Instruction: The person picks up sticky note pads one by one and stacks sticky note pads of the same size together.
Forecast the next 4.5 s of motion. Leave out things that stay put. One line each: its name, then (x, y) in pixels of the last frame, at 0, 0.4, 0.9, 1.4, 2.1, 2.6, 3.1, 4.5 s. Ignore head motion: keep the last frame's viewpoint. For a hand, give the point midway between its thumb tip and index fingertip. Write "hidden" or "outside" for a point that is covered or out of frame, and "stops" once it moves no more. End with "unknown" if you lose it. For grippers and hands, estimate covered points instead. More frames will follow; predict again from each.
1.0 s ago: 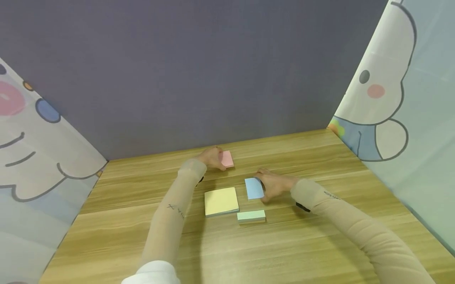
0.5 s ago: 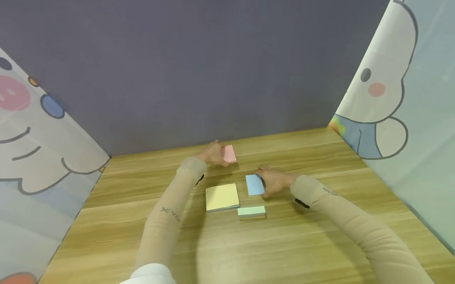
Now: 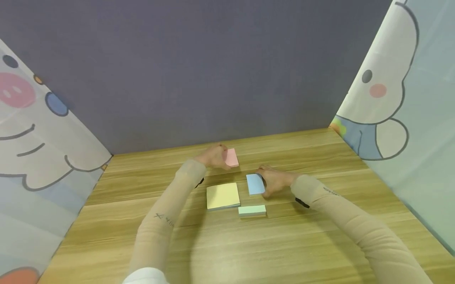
pink sticky note pad: (231, 158) (239, 161) (242, 167) (246, 175) (253, 182) (255, 183) stops
left hand: (228, 160) (236, 164) (239, 170) (243, 181) (250, 187) (253, 190) stops

